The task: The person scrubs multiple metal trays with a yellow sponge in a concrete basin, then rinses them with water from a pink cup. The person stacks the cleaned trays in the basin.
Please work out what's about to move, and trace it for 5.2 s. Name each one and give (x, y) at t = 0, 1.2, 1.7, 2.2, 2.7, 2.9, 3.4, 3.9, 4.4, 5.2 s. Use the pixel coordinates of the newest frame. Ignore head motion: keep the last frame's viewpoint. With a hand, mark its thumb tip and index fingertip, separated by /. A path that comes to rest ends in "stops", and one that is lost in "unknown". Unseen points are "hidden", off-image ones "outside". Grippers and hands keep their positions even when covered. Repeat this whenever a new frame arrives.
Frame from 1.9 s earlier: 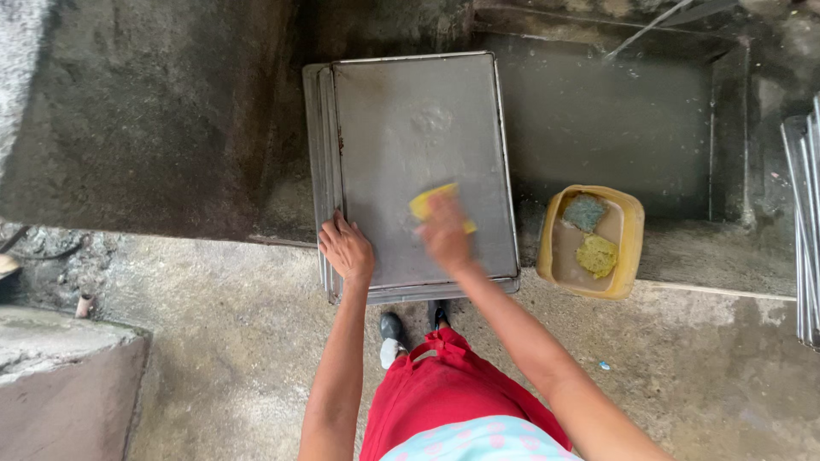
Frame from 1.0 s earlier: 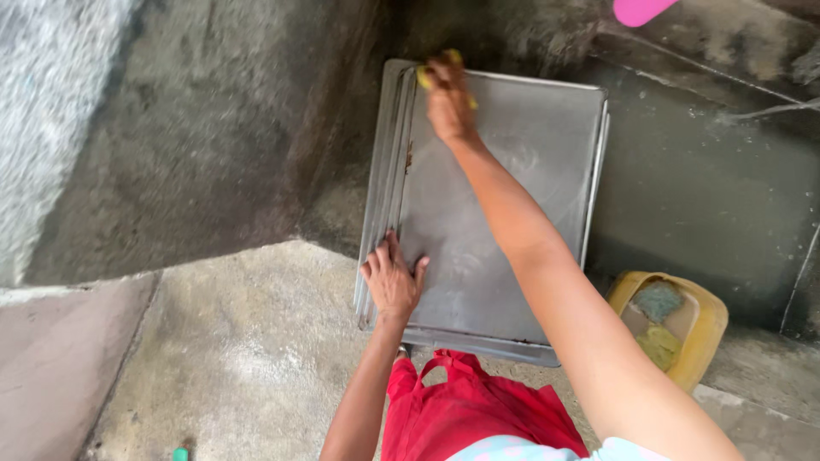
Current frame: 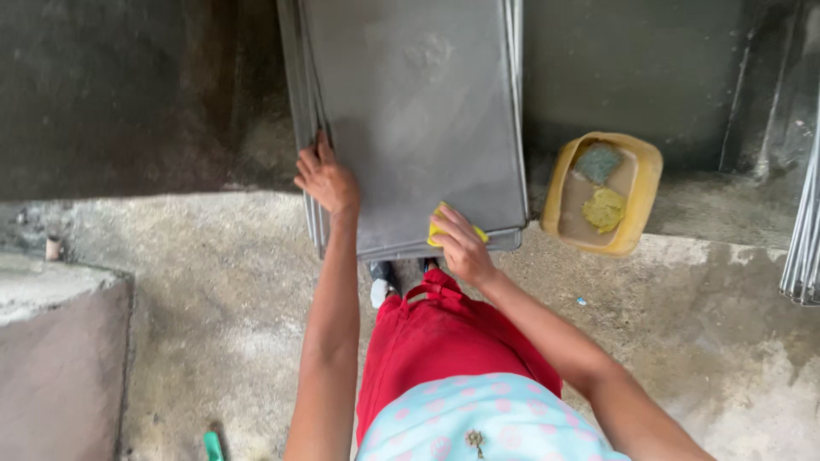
yellow sponge with green scouring side: (452, 230) (455, 151) (521, 144) (572, 170) (604, 191) (620, 197) (491, 159) (502, 31) (472, 138) (581, 213)
metal baking tray: (416, 109) (405, 95) (397, 113) (405, 90) (762, 64) (703, 50) (594, 47) (594, 47) hidden hidden
metal baking tray: hidden hidden hidden (431, 129) (431, 129) (431, 129) (431, 129) (431, 129) (431, 129) (447, 133)
left hand: (324, 161)/(319, 136) (347, 170)/(333, 171) (343, 201)/(320, 187) (370, 186)/(363, 145) (713, 115)/(788, 94) (671, 102)/(707, 85) (361, 162)/(349, 136) (340, 190)/(329, 165) (345, 172)/(335, 161) (424, 195)/(378, 160)
right hand: (458, 235)/(452, 237) (439, 163)/(455, 140) (514, 150)/(518, 125) (572, 172)/(587, 151) (609, 183)/(626, 167) (642, 198)/(648, 177) (501, 145)/(501, 127) (498, 48)/(513, 13) (461, 152)/(467, 123) (568, 198)/(553, 168)

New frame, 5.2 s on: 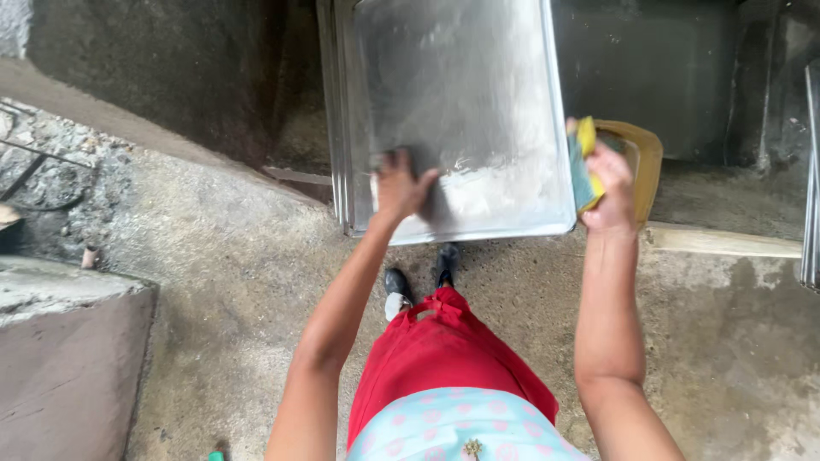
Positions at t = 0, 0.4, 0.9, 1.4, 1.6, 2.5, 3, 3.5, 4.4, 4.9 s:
yellow sponge with green scouring side: (584, 166) (416, 132) (428, 64) outside (389, 127) (416, 189) (590, 173) (578, 177) (446, 98) (469, 15)
metal baking tray: (461, 109) (370, 120) (448, 106) (448, 106) (448, 106) (444, 102) (545, 61) (731, 64) (609, 37) (609, 37)
left hand: (440, 170)/(399, 142) (345, 181)/(348, 122) (372, 177)/(353, 154) (374, 165)/(356, 152) (364, 161)/(357, 154) (373, 164)/(348, 156) (461, 129)/(470, 119) (629, 101)/(674, 85) (346, 156)/(338, 134) (372, 147)/(341, 131)
right hand: (572, 152)/(557, 127) (410, 127)/(409, 112) (437, 83)/(433, 59) (395, 21)/(381, 2) (376, 135)/(362, 120) (413, 193)/(402, 178) (602, 180)/(614, 162) (568, 181)/(587, 153) (437, 111)/(438, 88) (470, 17)/outside

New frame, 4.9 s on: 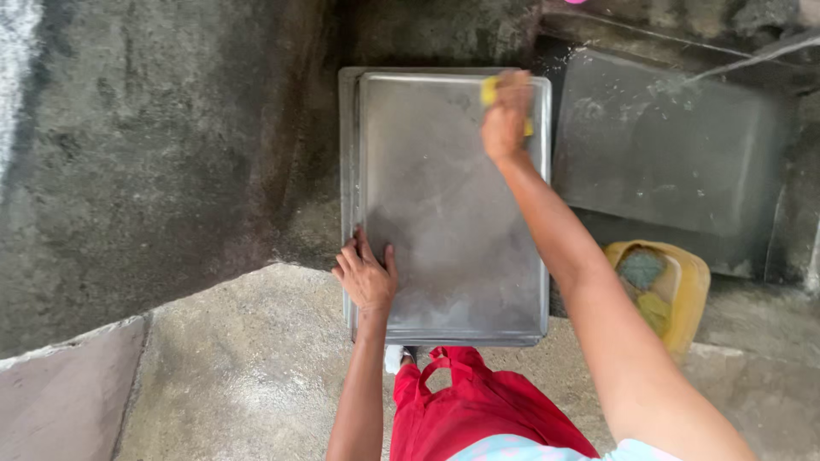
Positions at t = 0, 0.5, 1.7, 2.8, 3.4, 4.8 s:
yellow sponge with green scouring side: (504, 99) (351, 135) (385, 325) (407, 303) (473, 129) hidden
metal baking tray: (454, 205) (454, 205) (459, 213) (374, 262) (462, 203) (462, 203)
left hand: (387, 245)/(355, 227) (388, 248)/(356, 226) (362, 227)/(362, 216) (397, 299)/(385, 232) (380, 263)/(361, 235) (365, 247)/(361, 230)
right hand: (505, 102)/(511, 73) (352, 146)/(341, 128) (385, 322)/(383, 326) (422, 284)/(422, 263) (463, 146)/(465, 123) unknown

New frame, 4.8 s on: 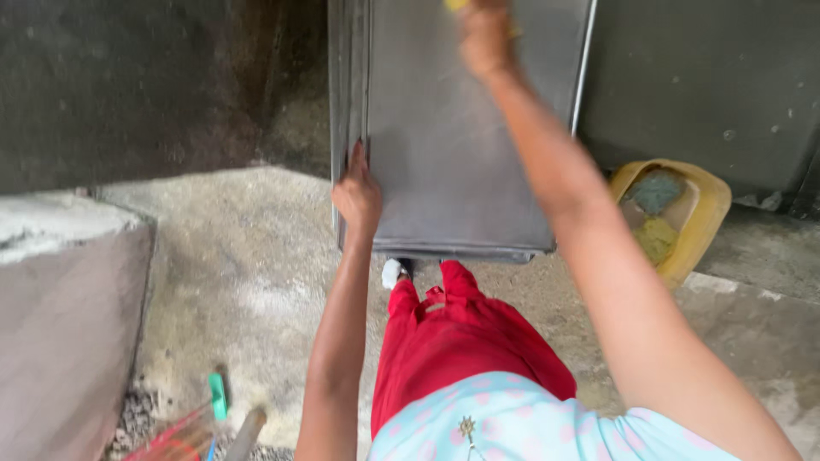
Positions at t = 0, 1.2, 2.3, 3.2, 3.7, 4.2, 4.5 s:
yellow sponge with green scouring side: hidden (639, 214) (410, 153) (399, 177) (375, 241) (452, 160) (503, 131)
metal baking tray: (470, 115) outside (685, 69) (685, 69) hidden hidden hidden
metal baking tray: (461, 119) (461, 119) (461, 119) (461, 119) (460, 135) (446, 113) (473, 169)
left hand: (361, 160)/(357, 140) (702, 150)/(810, 118) (348, 168)/(341, 150) (351, 165)/(338, 149) (351, 163)/(344, 158) (347, 154)/(346, 162) (425, 201)/(434, 182)

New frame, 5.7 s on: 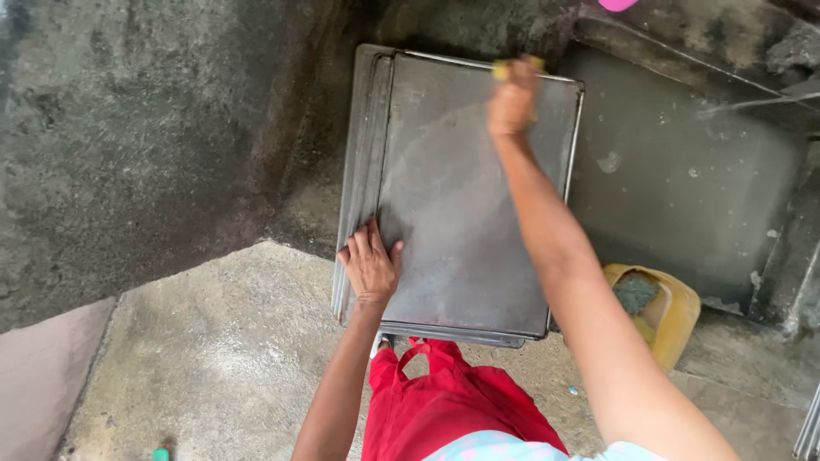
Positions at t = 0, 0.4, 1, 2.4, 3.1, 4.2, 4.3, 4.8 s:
yellow sponge with green scouring side: (515, 77) (407, 235) (530, 283) (404, 132) (601, 299) (501, 243) (499, 202) (503, 98)
metal baking tray: (474, 195) (474, 195) (474, 195) (474, 195) (483, 202) (680, 173) stops
left hand: (399, 241)/(367, 216) (380, 231)/(358, 207) (371, 196)/(373, 174) (372, 208)/(372, 185) (480, 330)/(515, 329) (412, 208)/(418, 184) (360, 224)/(360, 202) (361, 226)/(352, 205)
right hand: (503, 82)/(502, 61) (384, 254)/(374, 236) (515, 284)/(514, 269) (414, 158)/(406, 128) (593, 306)/(611, 285) (512, 250)/(516, 231) (484, 219)/(489, 196) (494, 107)/(503, 80)

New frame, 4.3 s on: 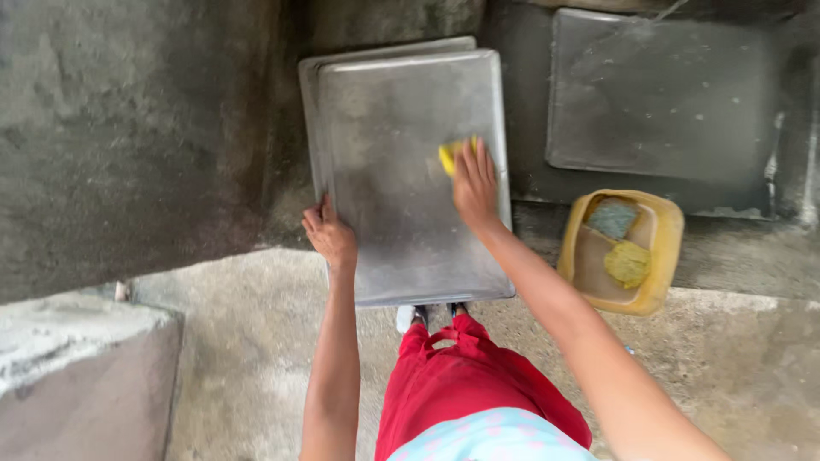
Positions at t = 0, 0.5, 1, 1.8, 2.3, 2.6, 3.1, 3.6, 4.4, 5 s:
yellow sponge with green scouring side: (459, 156) (441, 61) (432, 154) (423, 291) (355, 74) (417, 195) (373, 205) (538, 183) (453, 101) (365, 212)
metal baking tray: (416, 177) (416, 177) (416, 177) (416, 177) (416, 177) (416, 177) (407, 187) (430, 164) (414, 154) (414, 154)
left hand: (337, 205)/(331, 185) (341, 208)/(327, 190) (336, 200)/(331, 186) (339, 203)/(335, 183) (343, 206)/(332, 183) (342, 201)/(335, 183) (355, 240)/(350, 238) (352, 211)/(336, 197) (359, 212)/(328, 196) (340, 201)/(316, 186)
right hand: (450, 175)/(447, 152) (436, 72)/(434, 44) (400, 180)/(410, 147) (423, 300)/(413, 293) (358, 89)/(340, 68) (417, 203)/(408, 183) (366, 227)/(371, 195) (512, 187)/(530, 167) (443, 113)/(443, 90) (355, 228)/(339, 213)

